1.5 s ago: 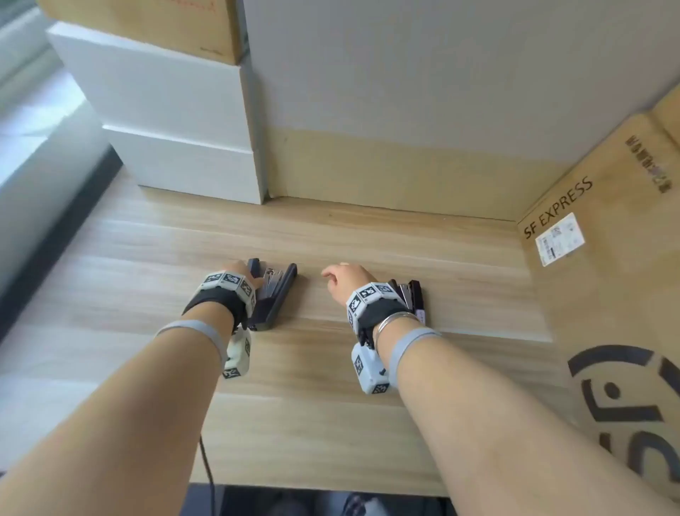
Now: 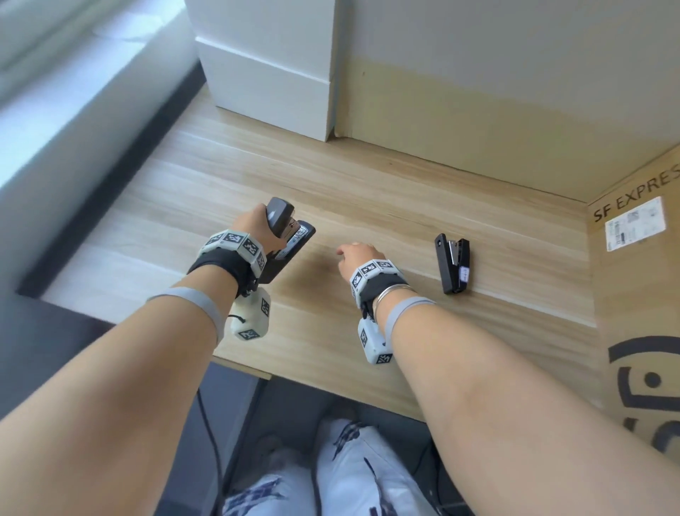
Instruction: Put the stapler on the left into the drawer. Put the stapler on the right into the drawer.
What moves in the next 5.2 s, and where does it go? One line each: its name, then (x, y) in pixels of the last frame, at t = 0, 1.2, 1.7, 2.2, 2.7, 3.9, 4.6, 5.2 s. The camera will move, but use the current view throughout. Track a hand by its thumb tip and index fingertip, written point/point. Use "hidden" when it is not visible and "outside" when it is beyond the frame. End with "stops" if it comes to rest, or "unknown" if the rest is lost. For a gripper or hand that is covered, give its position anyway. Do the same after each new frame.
large dark gray stapler: (284, 236) (144, 395) (153, 379) (161, 379) stops
small black stapler: (453, 264) (453, 264) (453, 264) (453, 264) (453, 264) (448, 249) (343, 254) (163, 351)
left hand: (287, 240)/(268, 224) (133, 412)/(120, 398) (151, 393)/(134, 380) (161, 394)/(142, 383) (131, 364)/(127, 359) (326, 257)/(326, 256) (271, 271)/(274, 269) (134, 364)/(129, 374)
right hand: (348, 258)/(340, 251) (214, 300)/(208, 270) (211, 300)/(206, 268) (211, 300)/(206, 268) (218, 300)/(216, 270) (450, 257)/(464, 244) (330, 273)/(356, 249) (146, 382)/(178, 338)

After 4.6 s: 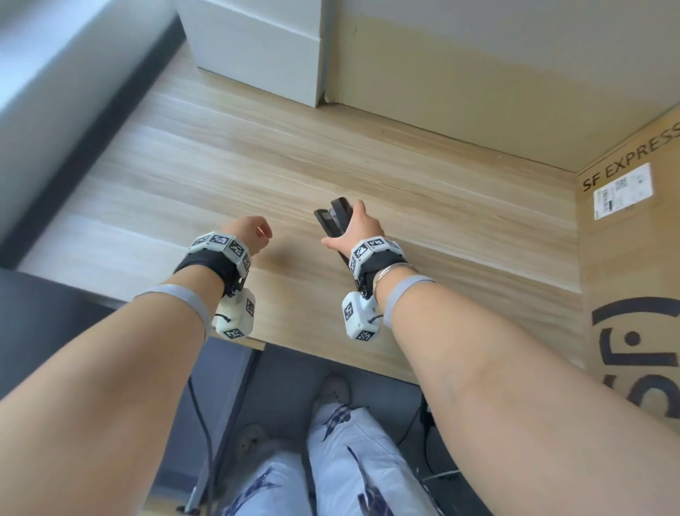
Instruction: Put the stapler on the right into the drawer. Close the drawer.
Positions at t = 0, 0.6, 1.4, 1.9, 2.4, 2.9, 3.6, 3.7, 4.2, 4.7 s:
small black stapler: (336, 221) (152, 320) (189, 378) (193, 377) (182, 384) (182, 384) (182, 384) (182, 384) (182, 384) hidden
gray drawer with wooden front: (202, 420) (202, 420) (202, 420) (202, 420) (202, 420) (202, 420) (176, 393) (176, 387) (197, 351) (205, 327)
left hand: (262, 239)/(265, 238) (123, 334)/(118, 344) (127, 368)/(134, 369) (130, 368)/(139, 370) (114, 382)/(128, 379) (80, 443)/(84, 442) outside outside (144, 399)/(131, 422) (174, 330)/(170, 353)
right hand: (323, 240)/(349, 216) (136, 350)/(168, 307) (176, 371)/(203, 362) (185, 373)/(211, 367) (183, 363)/(188, 368) (183, 286)/(173, 289) (245, 280)/(236, 257) stops

